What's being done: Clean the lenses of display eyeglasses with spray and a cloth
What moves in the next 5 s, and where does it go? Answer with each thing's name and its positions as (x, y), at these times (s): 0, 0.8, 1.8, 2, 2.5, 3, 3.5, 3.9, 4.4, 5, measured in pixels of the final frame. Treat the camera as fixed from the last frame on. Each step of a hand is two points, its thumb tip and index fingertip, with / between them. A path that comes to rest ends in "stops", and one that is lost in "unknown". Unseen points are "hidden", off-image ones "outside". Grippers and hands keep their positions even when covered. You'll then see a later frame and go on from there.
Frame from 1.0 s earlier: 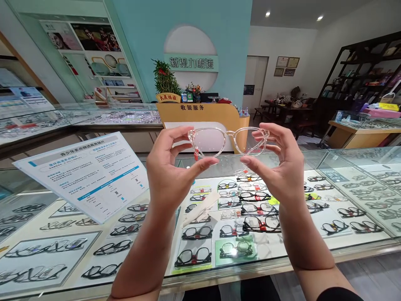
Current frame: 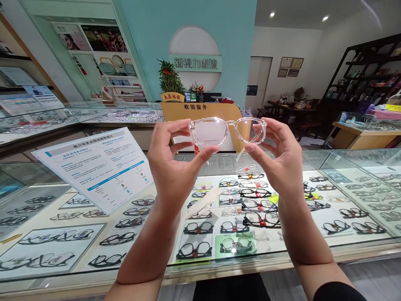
left hand: (221, 153)/(191, 123) (225, 156)/(195, 125) (226, 145)/(194, 111) (223, 145)/(189, 113) (221, 147)/(187, 115) (219, 147)/(184, 114) (222, 149)/(184, 117) (225, 149)/(190, 125) (224, 150)/(194, 120) (222, 150)/(194, 118)
right hand: (244, 147)/(258, 117) (244, 150)/(252, 126) (234, 145)/(254, 111) (236, 144)/(256, 109) (236, 142)/(255, 111) (255, 139)/(256, 114) (265, 130)/(258, 117) (263, 127)/(256, 117) (262, 127)/(255, 121) (263, 130)/(257, 123)

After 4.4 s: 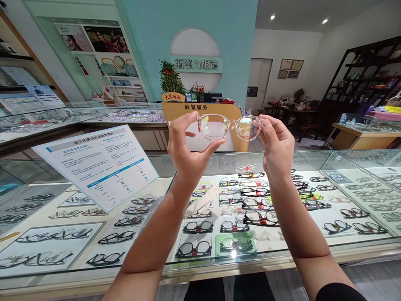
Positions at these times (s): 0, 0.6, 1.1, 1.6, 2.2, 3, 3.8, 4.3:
clear-framed eyeglasses: (230, 126) (229, 127) (231, 128) (233, 129) (234, 148) (233, 134) (226, 135) (231, 135)
left hand: (225, 146)/(195, 115) (223, 146)/(195, 113) (226, 147)/(198, 113) (228, 145)/(201, 113) (232, 157)/(223, 127) (224, 138)/(213, 129) (229, 137)/(226, 142) (233, 141)/(227, 142)
right hand: (263, 123)/(256, 117) (264, 126)/(258, 119) (265, 124)/(259, 121) (266, 123)/(260, 121) (238, 147)/(237, 151) (237, 138)/(235, 140) (225, 146)/(225, 148) (226, 146)/(229, 151)

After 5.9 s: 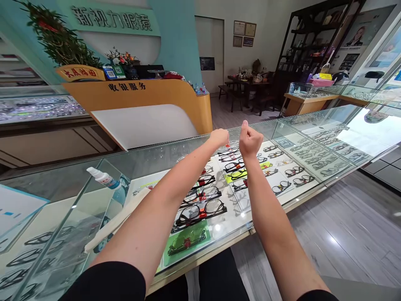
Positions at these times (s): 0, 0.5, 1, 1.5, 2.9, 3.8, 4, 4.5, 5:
clear-framed eyeglasses: (227, 145) (180, 164) stops
black-framed eyeglasses: (201, 212) (201, 212) (197, 232) (124, 175) (142, 177) (124, 170) (118, 168) (140, 169) (139, 168)
left hand: (229, 144)/(229, 142) (207, 207)/(201, 207) (198, 232)/(194, 228) (113, 179)/(127, 176) (134, 185)/(144, 182) (110, 177)/(120, 176) (103, 176)/(114, 174) (132, 184)/(141, 179) (140, 184)/(144, 175)
right hand: (244, 120)/(245, 141) (240, 122)/(246, 141) (226, 131)/(234, 148) (120, 176)/(144, 180) (144, 173)/(162, 146) (167, 171)/(166, 149) (166, 173)/(165, 153) (134, 195)/(136, 178) (139, 190)/(138, 179)

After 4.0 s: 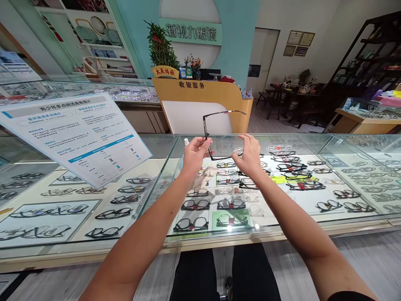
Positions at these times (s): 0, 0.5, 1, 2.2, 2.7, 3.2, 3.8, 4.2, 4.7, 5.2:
black-framed eyeglasses: (209, 140) (223, 144) (221, 143) (230, 143) (222, 149) (220, 151) (228, 143) stops
small white spray bottle: (187, 144) (187, 144) (187, 144) (195, 143) (201, 151) (205, 152) (212, 154) (185, 144) (186, 148) (186, 148)
left hand: (212, 140)/(208, 143) (225, 152)/(223, 151) (227, 154)/(223, 149) (202, 143)/(198, 142) (195, 131)/(205, 155) unknown
right hand: (236, 153)/(238, 137) (217, 161)/(218, 150) (219, 159)/(217, 152) (229, 147)/(221, 145) (222, 151)/(214, 155) (220, 153)/(211, 158) (230, 143)/(220, 147) stops

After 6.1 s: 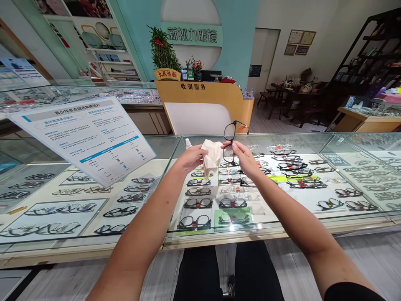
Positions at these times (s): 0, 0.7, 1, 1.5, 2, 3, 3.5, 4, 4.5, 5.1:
beige cleaning cloth: (212, 156) (216, 157) (216, 156) (218, 159) (223, 160) stops
left hand: (210, 153)/(210, 150) (210, 161)/(222, 143) (215, 158)/(221, 142) (222, 154)/(224, 146) (227, 152)/(228, 144) (235, 158)/(231, 147) (228, 150)/(228, 154) (227, 149)/(229, 150) (233, 156)/(232, 149) (234, 164)/(231, 156)

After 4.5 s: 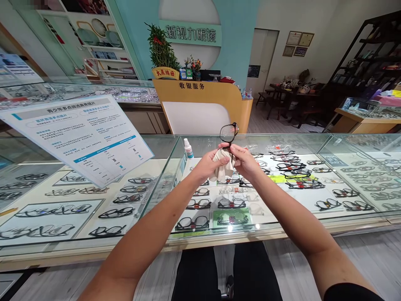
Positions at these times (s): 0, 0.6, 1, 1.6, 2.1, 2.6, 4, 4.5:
black-framed eyeglasses: (228, 144) (227, 145) (225, 145) (228, 146) (226, 147) (227, 146) (224, 150) (224, 151)
beige cleaning cloth: (223, 164) (223, 164) (223, 163) (224, 165) (223, 162) (225, 162) (207, 150) (203, 149)
left hand: (232, 157)/(231, 149) (234, 165)/(230, 157) (231, 154)/(227, 148) (234, 160)/(231, 158) (226, 148)/(225, 153) (234, 156)/(228, 153) (194, 127)/(208, 133) (190, 127)/(203, 132)
right hand: (229, 146)/(221, 146) (229, 147)/(221, 147) (226, 149)/(218, 148) (232, 143)/(225, 146) (227, 147)/(219, 148) (228, 145)/(218, 147) (226, 149)/(218, 155) (227, 150)/(217, 157)

